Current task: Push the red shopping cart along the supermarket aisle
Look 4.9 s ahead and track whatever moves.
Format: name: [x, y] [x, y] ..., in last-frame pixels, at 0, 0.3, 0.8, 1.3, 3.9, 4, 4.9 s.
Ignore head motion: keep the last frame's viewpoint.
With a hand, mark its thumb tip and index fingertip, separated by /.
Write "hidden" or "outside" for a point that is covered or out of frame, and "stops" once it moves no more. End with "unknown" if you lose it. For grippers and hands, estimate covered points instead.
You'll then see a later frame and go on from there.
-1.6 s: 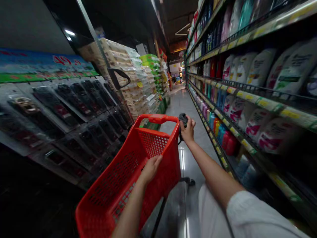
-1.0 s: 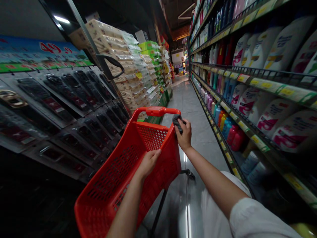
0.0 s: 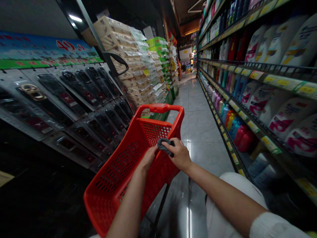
red shopping cart: [141, 161] [143, 159] [142, 158] [142, 157] [148, 150] [148, 150] [143, 153]
gray and yellow cleaning cloth: [165, 145] [186, 123] [181, 137] [180, 137] hidden hidden [173, 130]
right hand: [170, 151]/[161, 143] [185, 126]/[185, 119] [179, 141]/[180, 132] [180, 135]/[178, 132] unknown

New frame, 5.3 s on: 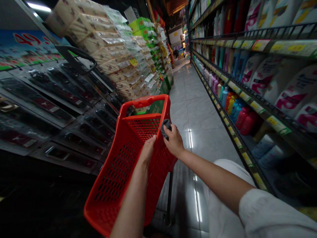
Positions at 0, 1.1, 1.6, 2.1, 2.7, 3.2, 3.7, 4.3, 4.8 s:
gray and yellow cleaning cloth: [166, 127] [166, 122] [163, 130] [158, 148] [156, 162] [161, 140] [167, 127] [169, 129] [173, 140]
left hand: [158, 135]/[163, 137] [146, 132]/[164, 136] [143, 133]/[163, 137] [142, 139]/[161, 139] [148, 140]/[160, 141] [152, 142]/[158, 142] unknown
right hand: [166, 136]/[161, 125] [168, 133]/[160, 124] [166, 141]/[157, 131] [163, 155]/[152, 146] [162, 171]/[151, 164] [162, 149]/[156, 138] [169, 135]/[164, 126] [172, 135]/[165, 127] [175, 145]/[170, 139]

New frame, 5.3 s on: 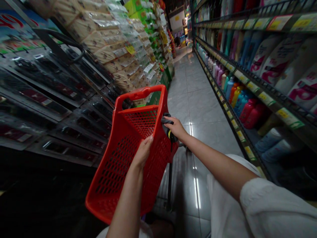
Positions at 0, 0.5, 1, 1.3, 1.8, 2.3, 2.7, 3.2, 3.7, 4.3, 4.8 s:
gray and yellow cleaning cloth: [168, 125] [163, 139] [158, 155] [160, 147] [159, 150] [170, 139] [171, 141] [160, 143] [158, 145] [169, 140] [170, 149]
left hand: [156, 136]/[160, 135] [153, 136]/[158, 135] [153, 135]/[159, 134] [154, 135]/[159, 134] [153, 135]/[159, 135] [154, 135]/[159, 134] [155, 136]/[160, 135] [155, 136]/[159, 135] [153, 132]/[156, 131] stops
right hand: [165, 125]/[162, 118] [162, 146]/[156, 138] [160, 163]/[151, 157] [167, 152]/[156, 147] [165, 154]/[154, 150] [168, 138]/[164, 133] [169, 135]/[164, 133] [160, 153]/[158, 138] [159, 152]/[154, 139] [167, 147]/[166, 137] [168, 142]/[169, 134]

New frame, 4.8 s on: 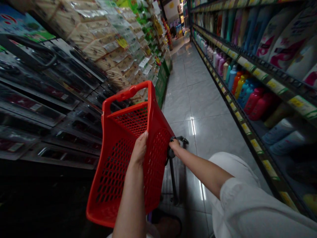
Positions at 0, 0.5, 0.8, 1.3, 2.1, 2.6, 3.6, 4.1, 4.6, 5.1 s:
red shopping cart: [131, 145] [130, 145] [130, 146] [130, 145] [130, 144] [129, 146] [129, 148] [129, 149] [142, 130] [143, 128]
gray and yellow cleaning cloth: [171, 147] [165, 127] [169, 117] [174, 137] [171, 141] [169, 144] [164, 145] [166, 153] [167, 133] [167, 126]
left hand: [150, 131]/[154, 131] [150, 131]/[154, 130] [150, 132]/[154, 131] [150, 132]/[154, 132] [150, 131]/[153, 131] [149, 130]/[153, 131] [146, 146]/[152, 151] [152, 150]/[156, 147] [163, 127]/[166, 129] [161, 126]/[163, 129]
right hand: [169, 140]/[169, 131] [164, 133]/[161, 124] [167, 124]/[166, 114] [171, 145]/[169, 138] unknown

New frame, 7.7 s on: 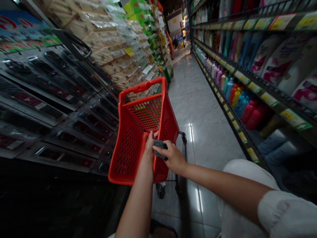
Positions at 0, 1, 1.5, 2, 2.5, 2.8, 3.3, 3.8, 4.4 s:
gray and yellow cleaning cloth: [160, 148] [165, 140] [172, 138] [172, 141] [177, 141] [176, 143] [171, 150] [170, 151] [171, 146]
right hand: [166, 156]/[153, 147] [166, 144]/[164, 138] [168, 145]/[168, 134] [169, 146]/[167, 137] [175, 144]/[173, 138] [174, 142]/[173, 137] [168, 150]/[166, 145] [167, 154]/[166, 146] [167, 149]/[168, 143]

